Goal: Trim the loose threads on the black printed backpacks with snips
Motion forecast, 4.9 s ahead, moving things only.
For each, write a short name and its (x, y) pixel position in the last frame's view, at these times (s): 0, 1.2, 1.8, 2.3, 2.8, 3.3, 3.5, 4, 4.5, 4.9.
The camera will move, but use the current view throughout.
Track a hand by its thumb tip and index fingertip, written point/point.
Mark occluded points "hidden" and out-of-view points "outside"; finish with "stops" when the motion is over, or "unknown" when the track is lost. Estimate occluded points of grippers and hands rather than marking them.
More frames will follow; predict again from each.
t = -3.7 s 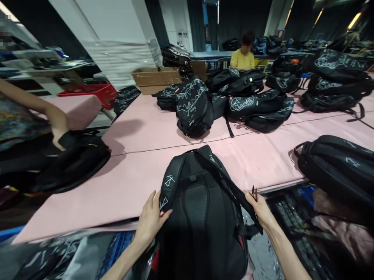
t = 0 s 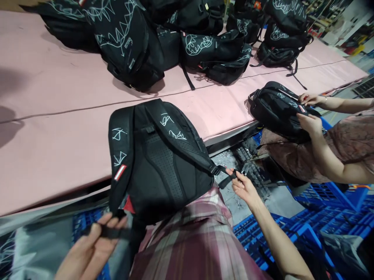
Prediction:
small black thread snips: (233, 176) (235, 180) (229, 177) (218, 180) (216, 182) (228, 177) (224, 181) (214, 183) (220, 180) (227, 174)
right hand: (235, 174)/(233, 173) (222, 181)/(226, 172) (220, 179)/(221, 185) (212, 181)/(216, 184) (218, 185)/(217, 183) (217, 179)/(224, 186) (213, 184)/(220, 189) (216, 185)/(217, 182) (221, 182)/(221, 181) (222, 180)/(221, 176)

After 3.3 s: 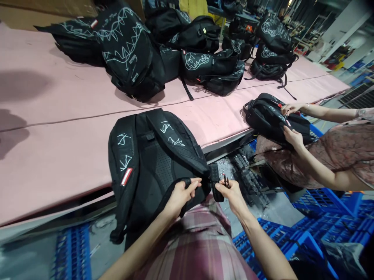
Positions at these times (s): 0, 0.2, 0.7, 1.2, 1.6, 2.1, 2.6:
small black thread snips: (226, 182) (222, 186) (213, 188) (218, 185) (225, 179) (214, 186) (211, 176)
left hand: (202, 181)/(203, 181) (207, 177)/(206, 184) (205, 176)/(203, 186) (205, 177)/(203, 187) (195, 169)/(206, 174) (191, 184)/(196, 183) (196, 180)/(197, 185)
right hand: (216, 184)/(222, 191) (212, 189)/(219, 195) (215, 191)/(216, 188) (219, 187)/(219, 186) (220, 185)/(219, 182) (203, 190)/(208, 195) (210, 179)/(210, 173)

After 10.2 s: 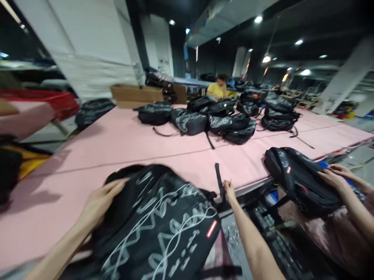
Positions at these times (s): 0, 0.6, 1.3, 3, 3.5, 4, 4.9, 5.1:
black printed backpack: (158, 226) (190, 227) (191, 225) (183, 233) (180, 231) (186, 214) (186, 212) (187, 210)
small black thread snips: (229, 184) (246, 209) (220, 216) (221, 175) (221, 175) (221, 175) (230, 178) (238, 182)
left hand: (131, 177)/(132, 177) (171, 177)/(169, 168) (190, 242)/(196, 225) (195, 229)/(197, 213) (196, 239)/(203, 226) (196, 234)/(203, 221) (170, 165)/(165, 164) (170, 173)/(167, 170)
right hand: (226, 182)/(223, 184) (241, 206)/(239, 204) (218, 218)/(215, 222) (206, 220)/(199, 213) unknown

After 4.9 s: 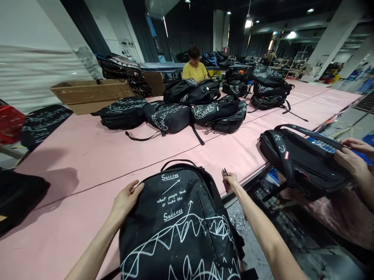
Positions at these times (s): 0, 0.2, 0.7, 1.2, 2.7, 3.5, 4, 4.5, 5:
black printed backpack: (178, 232) (174, 240) outside outside outside (180, 277) (181, 275) (175, 268) (169, 262)
small black thread snips: (225, 175) (235, 181) (221, 202) outside hidden hidden hidden hidden hidden
left hand: (142, 183)/(139, 181) (135, 205)/(136, 196) outside outside (179, 268)/(178, 274) (140, 255)/(144, 250) (143, 248)/(149, 246) (174, 206)/(182, 198) (176, 201)/(181, 195)
right hand: (222, 177)/(223, 176) (231, 180)/(233, 180) (208, 206)/(205, 202) outside (171, 231)/(170, 222) (183, 219)/(186, 216) (185, 219)/(188, 217) (187, 221)/(181, 216) (212, 187)/(207, 182)

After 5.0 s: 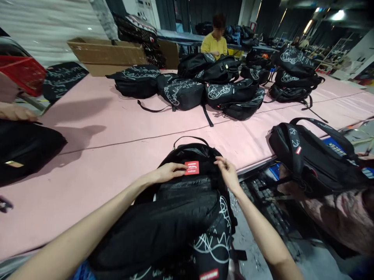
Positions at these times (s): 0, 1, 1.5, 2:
black printed backpack: (172, 218) (181, 217) (181, 207) (179, 218)
left hand: (184, 170)/(188, 167) (222, 193)/(220, 189) (219, 173)/(216, 177) (143, 162)/(137, 166)
right hand: (219, 165)/(215, 161) (226, 187)/(226, 191) (225, 198)/(223, 203) (227, 200)/(228, 205)

